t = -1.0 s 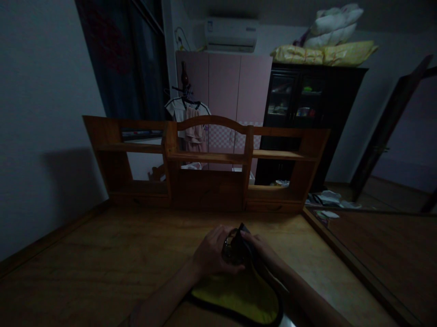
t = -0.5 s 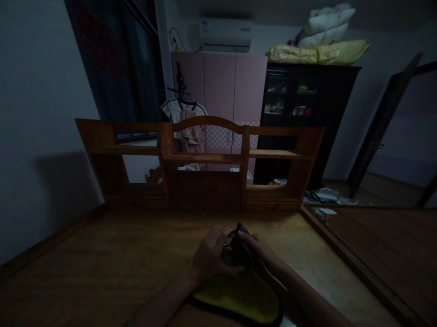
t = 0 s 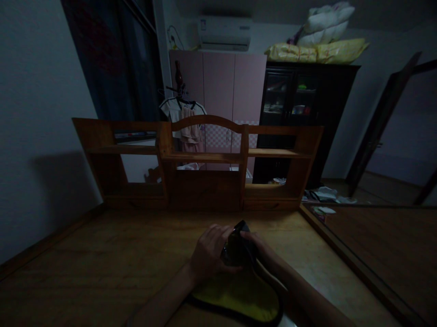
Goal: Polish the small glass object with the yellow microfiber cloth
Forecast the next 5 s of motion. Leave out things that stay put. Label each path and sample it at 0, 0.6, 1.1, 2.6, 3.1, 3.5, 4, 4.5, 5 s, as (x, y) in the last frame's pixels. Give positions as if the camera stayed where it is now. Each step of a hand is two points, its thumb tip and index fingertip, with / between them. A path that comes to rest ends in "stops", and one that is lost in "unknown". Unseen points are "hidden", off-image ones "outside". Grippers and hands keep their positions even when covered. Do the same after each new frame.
left hand: (242, 272)/(235, 231) (240, 262)/(230, 226) (242, 264)/(226, 217) (243, 271)/(227, 220) (241, 279)/(232, 223) (241, 277)/(232, 222) (243, 275)/(230, 218) (240, 273)/(229, 221) (239, 272)/(230, 222)
right hand: (241, 233)/(237, 238) (243, 231)/(235, 235) (242, 231)/(235, 237) (238, 235)/(232, 239) (236, 242)/(232, 242) (234, 243)/(231, 239) (240, 233)/(233, 239) (237, 237)/(233, 239) (234, 240)/(233, 238)

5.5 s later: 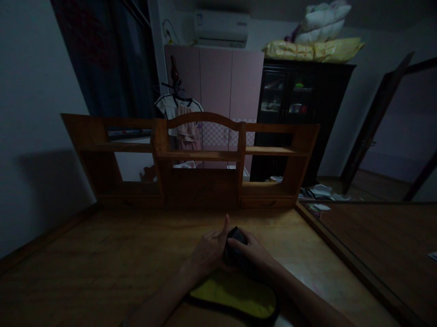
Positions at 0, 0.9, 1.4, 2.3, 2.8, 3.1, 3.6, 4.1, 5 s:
small clear glass cup: hidden (230, 244) (227, 233) (224, 229) (226, 227) (226, 225) (225, 229) (226, 236) (225, 238)
yellow microfiber cloth with dark gray back: (235, 288) (235, 286) (233, 283) (233, 281) (233, 282) (235, 282) (234, 280) (240, 277) (238, 280)
left hand: (234, 270)/(228, 218) (239, 263)/(225, 214) (236, 250)/(215, 208) (229, 238)/(214, 207) (225, 237)/(218, 211) (227, 237)/(217, 210) (232, 242)/(224, 214) (238, 254)/(231, 221) (228, 243)/(228, 218)
right hand: (231, 239)/(229, 235) (237, 225)/(229, 231) (238, 223)/(229, 227) (234, 235)/(230, 231) (230, 239)/(232, 225) (230, 236)/(232, 225) (236, 231)/(234, 224) (242, 224)/(236, 231) (236, 241)/(232, 222)

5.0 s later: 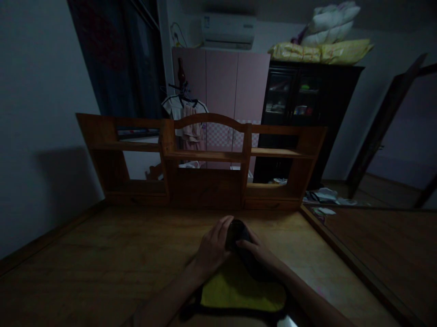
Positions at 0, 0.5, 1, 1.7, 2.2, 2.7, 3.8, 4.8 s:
yellow microfiber cloth with dark gray back: (242, 281) (241, 286) (240, 271) (233, 255) (230, 252) (230, 252) (228, 246) (229, 246)
left hand: (232, 243)/(233, 218) (229, 249)/(241, 225) (235, 242)/(227, 215) (219, 234)/(227, 217) (218, 235)/(224, 218) (219, 234)/(226, 219) (216, 232)/(221, 216) (220, 236)/(229, 223)
right hand: (240, 242)/(237, 223) (240, 237)/(235, 231) (249, 229)/(241, 219) (229, 257)/(224, 235) (235, 261)/(228, 238) (233, 259)/(228, 251) (234, 257)/(227, 245) (236, 260)/(233, 252)

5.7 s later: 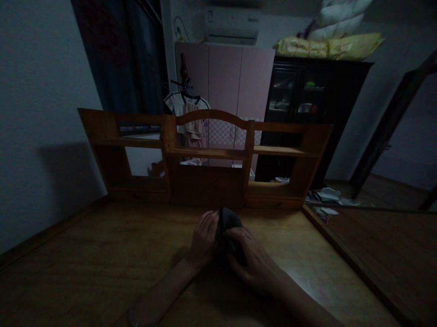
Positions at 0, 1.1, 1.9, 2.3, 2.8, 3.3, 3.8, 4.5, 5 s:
yellow microfiber cloth with dark gray back: (229, 240) (230, 240) (229, 242) (230, 242) (232, 243) (230, 245) (229, 244) (234, 257) (231, 254)
left hand: (217, 228)/(222, 215) (217, 228)/(224, 216) (219, 230)/(227, 218) (219, 231)/(228, 220) (229, 238)/(233, 219) (225, 233)/(227, 214) (220, 234)/(223, 217) (221, 231)/(226, 214) (221, 234)/(226, 215)
right hand: (234, 257)/(227, 234) (233, 254)/(226, 233) (229, 257)/(227, 237) (231, 259)/(228, 237) (233, 254)/(231, 223) (230, 256)/(227, 231) (229, 262)/(225, 231) (233, 252)/(226, 224) (233, 242)/(229, 220)

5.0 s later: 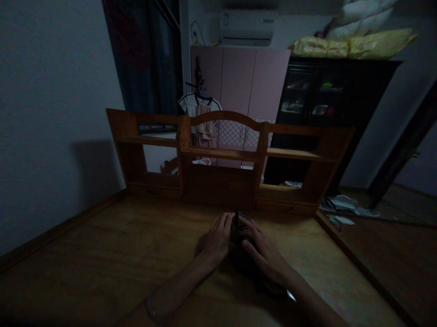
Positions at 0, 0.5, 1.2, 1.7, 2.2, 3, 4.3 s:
yellow microfiber cloth with dark gray back: (244, 255) (245, 254) (243, 245) (244, 249) (243, 245) (243, 252) (245, 246)
right hand: (245, 244)/(242, 221) (248, 240)/(243, 222) (250, 244)/(252, 216) (247, 244)/(247, 218) (244, 246)/(243, 219) (249, 248)/(248, 227) (245, 244)/(250, 216)

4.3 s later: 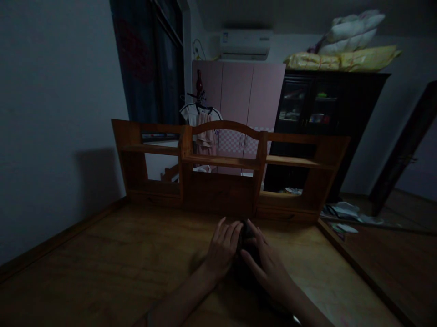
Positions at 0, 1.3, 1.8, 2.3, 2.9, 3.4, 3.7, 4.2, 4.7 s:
small clear glass cup: hidden hidden hidden hidden hidden (239, 239) (239, 235) (230, 230) (240, 237)
yellow microfiber cloth with dark gray back: (247, 256) (243, 256) (242, 249) (241, 252) (241, 269) (249, 278) (256, 279) (270, 276) (289, 290)
left hand: (236, 240)/(244, 224) (238, 241)/(245, 226) (235, 235)/(242, 223) (234, 237)/(239, 222) (235, 234)/(241, 223) (233, 237)/(241, 227) (236, 240)/(242, 227) (238, 237)/(225, 219) (247, 249)/(237, 224)
right hand: (246, 253)/(250, 224) (251, 257)/(253, 227) (239, 266)/(236, 233) (237, 265)/(233, 235) (247, 280)/(246, 228) (249, 259)/(244, 228) (255, 247)/(250, 232) (299, 239)/(285, 238) (323, 277)/(323, 282)

